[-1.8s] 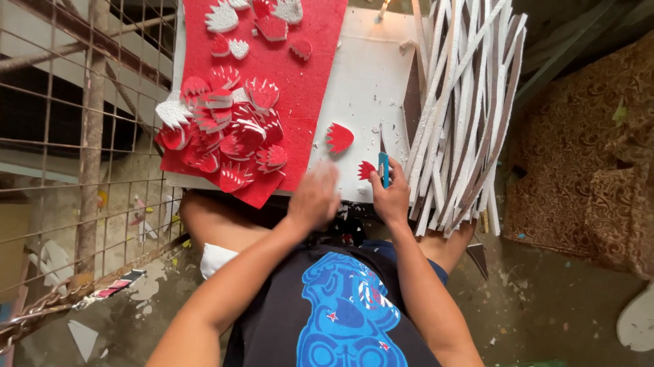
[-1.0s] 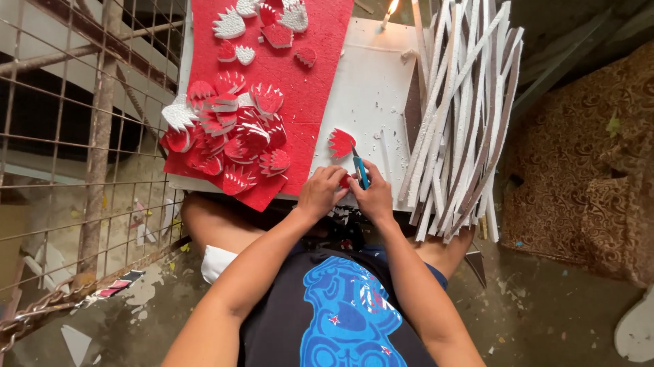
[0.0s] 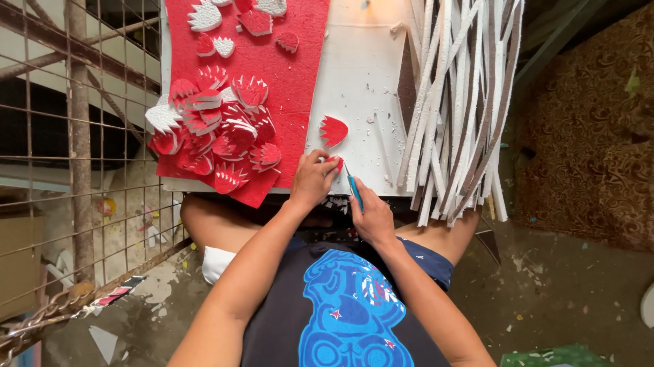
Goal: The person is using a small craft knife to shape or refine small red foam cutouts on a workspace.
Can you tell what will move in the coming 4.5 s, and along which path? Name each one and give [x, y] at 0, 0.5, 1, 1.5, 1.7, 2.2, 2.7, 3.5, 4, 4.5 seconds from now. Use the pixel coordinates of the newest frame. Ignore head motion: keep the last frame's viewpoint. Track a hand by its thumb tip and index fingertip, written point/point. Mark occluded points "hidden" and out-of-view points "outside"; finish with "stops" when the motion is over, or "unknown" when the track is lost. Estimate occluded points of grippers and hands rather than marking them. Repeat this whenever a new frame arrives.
blue craft knife: [354, 188] [350, 188] [349, 189] [348, 192] [347, 194] [374, 208] [362, 156] [358, 186] [348, 187] [349, 210]
left hand: [337, 171]/[341, 161] [338, 172]/[341, 163] [338, 172]/[339, 163] [339, 170]/[338, 162] [339, 170]/[337, 161] [346, 172]/[334, 155] [350, 180]/[337, 157] [331, 171]/[336, 161] stops
right hand: [352, 198]/[353, 178] [349, 199]/[350, 178] [347, 200]/[349, 179] [345, 202]/[347, 182] [344, 205]/[347, 183] [367, 220]/[372, 201] [363, 159]/[360, 151] [359, 198]/[359, 176] [348, 200]/[349, 177] [349, 225]/[350, 200]

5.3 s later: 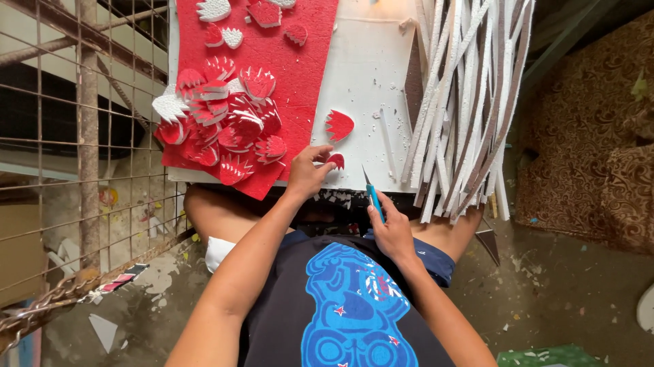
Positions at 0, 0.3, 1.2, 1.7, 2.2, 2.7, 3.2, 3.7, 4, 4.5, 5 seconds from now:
blue craft knife: [373, 197] [375, 192] [356, 184] [356, 184] [375, 209] [377, 180] [383, 170] [370, 141] [371, 137] [363, 138] [362, 138]
small red foam cutout: [334, 161] [336, 159] [334, 160] [335, 161] [334, 161] [339, 125] [339, 134] [337, 141] stops
larger red foam cutout: [339, 125] [339, 125] [339, 125] [339, 125] [339, 125] [342, 126] [341, 134] [338, 140] stops
left hand: [335, 166]/[331, 148] [335, 166]/[332, 150] [331, 165]/[332, 154] [333, 166]/[332, 155] [330, 165]/[331, 153] [336, 127]/[347, 121] [339, 146]/[339, 127] [341, 153]/[340, 136] stops
right hand: [369, 209]/[371, 191] [370, 204]/[373, 184] [359, 197]/[358, 180] [358, 195]/[356, 178] [376, 222]/[374, 206] [369, 193]/[372, 185] [376, 180]/[378, 173] [366, 143]/[363, 141] [363, 142]/[364, 138] [349, 154]/[357, 140] [349, 154]/[358, 140]

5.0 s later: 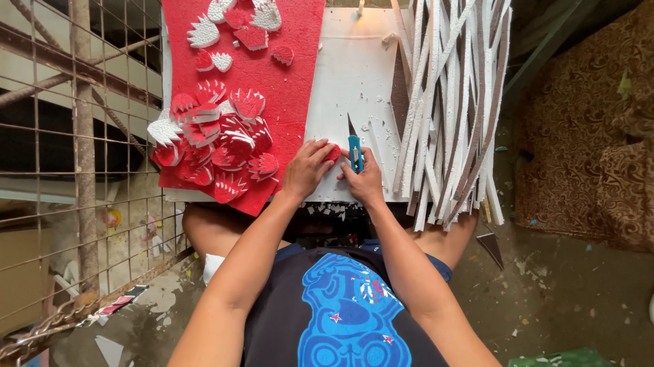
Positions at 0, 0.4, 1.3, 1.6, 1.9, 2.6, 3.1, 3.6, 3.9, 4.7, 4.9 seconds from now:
blue craft knife: [355, 150] [355, 151] [358, 151] [357, 151] [357, 151] [357, 173] [350, 178] stops
right hand: [343, 166]/[351, 151] [344, 166]/[351, 152] [346, 167]/[354, 153] [346, 168]/[352, 153] [344, 167]/[351, 152] [355, 189]/[361, 167] [351, 195]/[354, 168] stops

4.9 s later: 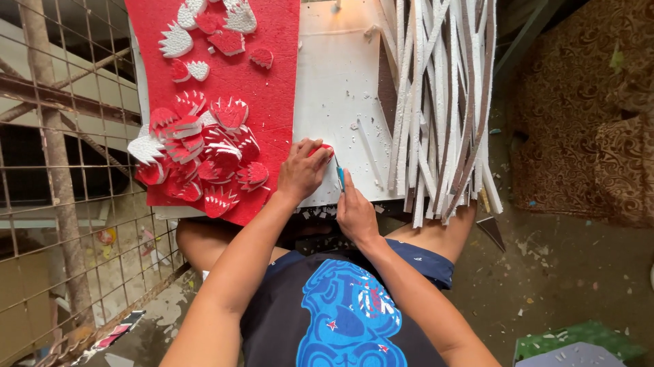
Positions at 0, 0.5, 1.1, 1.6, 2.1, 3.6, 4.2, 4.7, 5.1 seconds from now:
blue craft knife: [340, 177] [340, 178] [341, 176] [340, 183] [355, 176] [345, 181] stops
small red foam cutout: [324, 150] [325, 148] [324, 150] [325, 150] [324, 153] [316, 182] [313, 179] stops
larger red foam cutout: [325, 150] [326, 148] [325, 150] [326, 150] [325, 153] [319, 177] [315, 173] stops
left hand: [325, 160]/[328, 155] [327, 159]/[329, 154] [328, 158]/[329, 154] [327, 159]/[329, 156] [328, 160]/[330, 138] [322, 194]/[320, 160] [326, 190]/[320, 156] [322, 187]/[314, 150] [321, 186]/[313, 151]
right hand: [344, 196]/[344, 168] [343, 196]/[343, 168] [344, 194]/[344, 166] [343, 206]/[345, 178] [358, 196]/[360, 172] [344, 176]/[340, 176] [340, 180]/[339, 193] [336, 177]/[339, 173] [330, 177]/[332, 168]

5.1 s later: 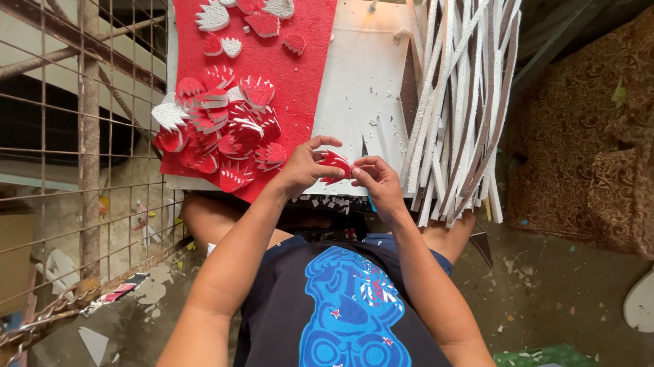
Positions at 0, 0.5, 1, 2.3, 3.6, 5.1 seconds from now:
small red foam cutout: [334, 166] [332, 150] [331, 135] [336, 141] stops
larger red foam cutout: [335, 163] [333, 149] [331, 135] [337, 141] stops
translucent glue stick: [384, 140] [384, 140] [384, 140] [385, 145] [404, 78] [392, 6]
left hand: [343, 178]/[338, 143] [337, 157]/[335, 137] [335, 154]/[335, 147] stops
right hand: [354, 170]/[355, 163] [342, 152]/[347, 145] [340, 142]/[340, 137] [386, 162]/[389, 155] [414, 109]/[404, 94] [397, 16]/[393, 18]

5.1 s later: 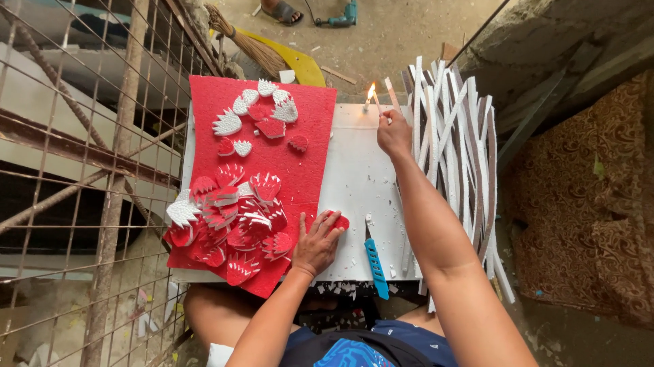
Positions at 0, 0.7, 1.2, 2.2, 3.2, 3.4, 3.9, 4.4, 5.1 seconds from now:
translucent glue stick: [379, 107] [363, 246] [355, 246] [352, 246] [367, 223] [365, 224] [360, 226] [373, 222] [363, 219]
right hand: [385, 116]/[381, 116] [361, 257]/[360, 265] [358, 259]/[359, 267] [353, 256]/[358, 261] [365, 235]/[360, 238] [363, 234]/[357, 237] [360, 235]/[355, 239] [372, 233]/[364, 233] [353, 236]/[354, 226]

